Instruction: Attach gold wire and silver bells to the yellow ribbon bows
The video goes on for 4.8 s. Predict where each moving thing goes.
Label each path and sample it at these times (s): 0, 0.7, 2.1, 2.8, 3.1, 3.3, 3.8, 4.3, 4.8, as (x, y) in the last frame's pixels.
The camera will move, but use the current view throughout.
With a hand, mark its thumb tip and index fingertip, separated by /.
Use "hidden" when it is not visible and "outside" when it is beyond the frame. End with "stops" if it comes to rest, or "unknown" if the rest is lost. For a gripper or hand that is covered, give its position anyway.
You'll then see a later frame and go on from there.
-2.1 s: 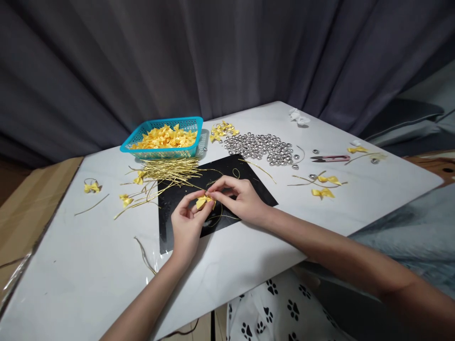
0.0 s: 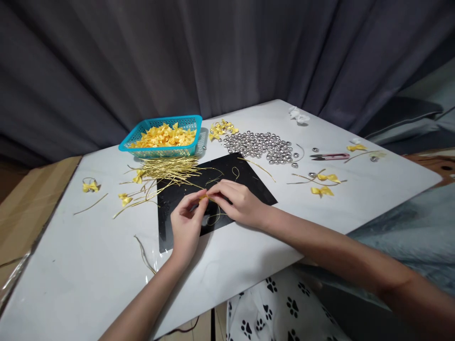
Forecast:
left hand: (208, 199)/(206, 192) (209, 200)/(203, 190) (211, 200)/(206, 191) (210, 200)/(206, 191) (210, 201)/(207, 190) (211, 201)/(207, 189) (211, 202)/(206, 189) (209, 201)/(198, 184) (208, 197)/(205, 199)

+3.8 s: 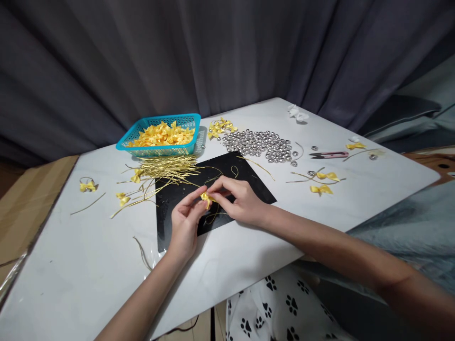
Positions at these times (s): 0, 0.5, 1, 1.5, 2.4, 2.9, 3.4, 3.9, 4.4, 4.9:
thin gold wire: (216, 214) (215, 214) (215, 215) (216, 215) (213, 216) (214, 216) (214, 216) (213, 217) (214, 206) (215, 195)
left hand: (209, 200)/(204, 188) (207, 200)/(196, 183) (206, 196)/(204, 197) (208, 195)/(207, 202) (211, 194)/(207, 212) (207, 199)/(208, 212) (205, 204)/(210, 214) (201, 204)/(208, 196) (204, 208)/(207, 205) (203, 209)/(207, 209)
right hand: (212, 194)/(210, 196) (212, 198)/(210, 203) (214, 196)/(210, 196) (215, 195)/(214, 198) (219, 204)/(211, 208) (219, 206)/(210, 210) (214, 203)/(208, 206) (215, 198)/(205, 201) (204, 204)/(206, 210) (204, 208)/(207, 213)

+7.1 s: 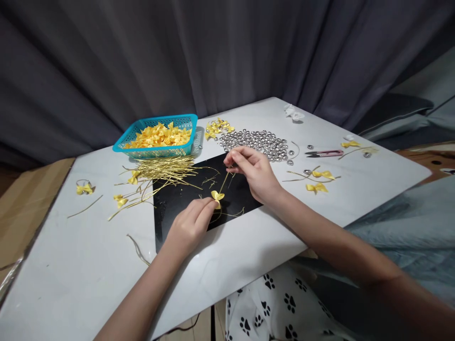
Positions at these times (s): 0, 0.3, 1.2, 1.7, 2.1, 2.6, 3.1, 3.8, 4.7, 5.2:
yellow ribbon bow: (217, 199) (222, 206) (219, 199) (218, 204) (220, 205) (222, 205) (226, 211) stops
thin gold wire: (225, 179) (231, 180) (244, 164) (259, 160) (270, 159) (252, 191) (262, 191) (264, 191) (215, 187) (226, 196)
silver bell: hidden hidden hidden hidden hidden hidden (240, 151) (241, 153) (211, 190) (213, 192)
left hand: (208, 210)/(218, 204) (212, 213)/(221, 208) (207, 209)/(218, 206) (209, 210)/(218, 208) (211, 212)/(221, 211) (216, 212)/(224, 208) (239, 151)/(242, 150) (243, 151)/(242, 150) (208, 192)/(206, 188) (212, 196)/(210, 192)
right hand: (231, 151)/(229, 159) (238, 153)/(234, 148) (267, 121)/(280, 106) (335, 91)/(353, 82) (369, 45)/(420, 55) (269, 155)/(269, 148) (285, 165)/(275, 170) (278, 166)/(275, 172) (220, 187)/(216, 192) (215, 191)/(214, 194)

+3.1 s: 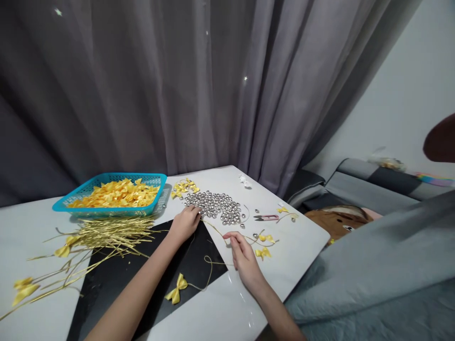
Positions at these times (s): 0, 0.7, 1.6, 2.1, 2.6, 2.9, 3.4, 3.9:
yellow ribbon bow: (177, 289) (177, 289) (177, 289) (177, 289) (177, 289) (177, 289) (177, 289) (177, 275)
thin gold wire: (212, 263) (214, 263) (166, 264) (176, 273) (175, 272) (174, 285) (135, 294) (164, 266)
silver bell: (200, 213) (200, 218) (163, 264) (164, 267) (161, 267) (160, 272) (170, 271) (179, 270)
left hand: (198, 216)/(201, 214) (199, 219)/(199, 217) (156, 272)/(156, 263) (159, 276)/(159, 270) (150, 271)/(153, 266) (146, 269)/(148, 269) (122, 272)/(124, 271) (167, 294)/(172, 295)
right hand: (230, 236)/(224, 240) (225, 237)/(224, 241) (170, 263)/(165, 270) (165, 268)/(164, 271) (163, 270)/(165, 275) (161, 277)/(158, 266) (128, 273)/(126, 277) (192, 168)/(171, 184)

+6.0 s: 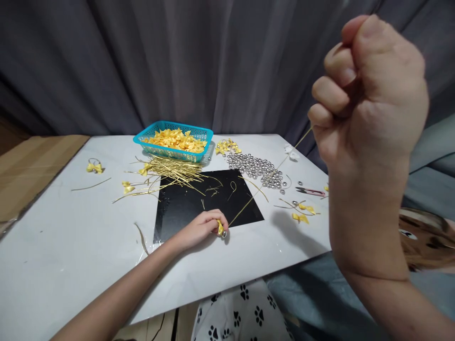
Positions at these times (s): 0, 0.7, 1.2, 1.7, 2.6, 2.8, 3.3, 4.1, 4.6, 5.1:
yellow ribbon bow: (220, 227) (220, 210) (218, 206) (219, 207) (220, 210) (220, 211) (220, 210) (218, 205) (224, 208) (224, 211)
thin gold wire: (270, 175) (227, 221) (227, 217) (227, 218) (228, 219) (227, 219) (226, 220) (228, 197) stops
silver bell: (225, 234) (228, 207) (220, 212) (221, 212) (221, 215) (220, 215) (220, 215) (218, 212) hidden hidden
left hand: (220, 226)/(228, 234) (221, 206)/(222, 204) (218, 204)/(216, 203) (218, 207)/(215, 205) (220, 206)/(217, 207) (220, 206)/(217, 207) (220, 207)/(217, 207) (216, 207)/(217, 205) (215, 222)/(225, 214) (217, 229)/(229, 219)
right hand: (360, 28)/(348, 39) (233, 204)/(230, 204) (228, 206)/(222, 205) (229, 206)/(220, 204) (230, 208)/(223, 209) (230, 208)/(223, 210) (229, 209)/(223, 212) (226, 210)/(221, 211) (226, 216)/(223, 212) (229, 220)/(225, 214)

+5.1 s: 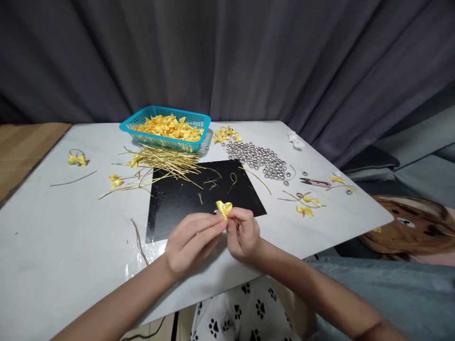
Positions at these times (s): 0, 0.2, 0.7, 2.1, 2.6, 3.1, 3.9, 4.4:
yellow ribbon bow: (224, 209) (223, 213) (218, 206) (213, 202) stops
thin gold wire: (229, 192) (229, 192) (229, 192) (219, 219) (220, 219) (220, 220) (220, 220) (228, 191)
left hand: (215, 230)/(230, 220) (211, 238)/(230, 227) (213, 217)/(218, 214) (218, 202)/(215, 206) (218, 201)/(215, 206) (218, 201)/(215, 206) (219, 202)/(216, 206) (214, 202)/(213, 203)
right hand: (229, 219)/(224, 213) (228, 221)/(224, 215) (225, 213)/(218, 209) (226, 204)/(216, 201) (224, 205)/(214, 202) (224, 205)/(215, 202) stops

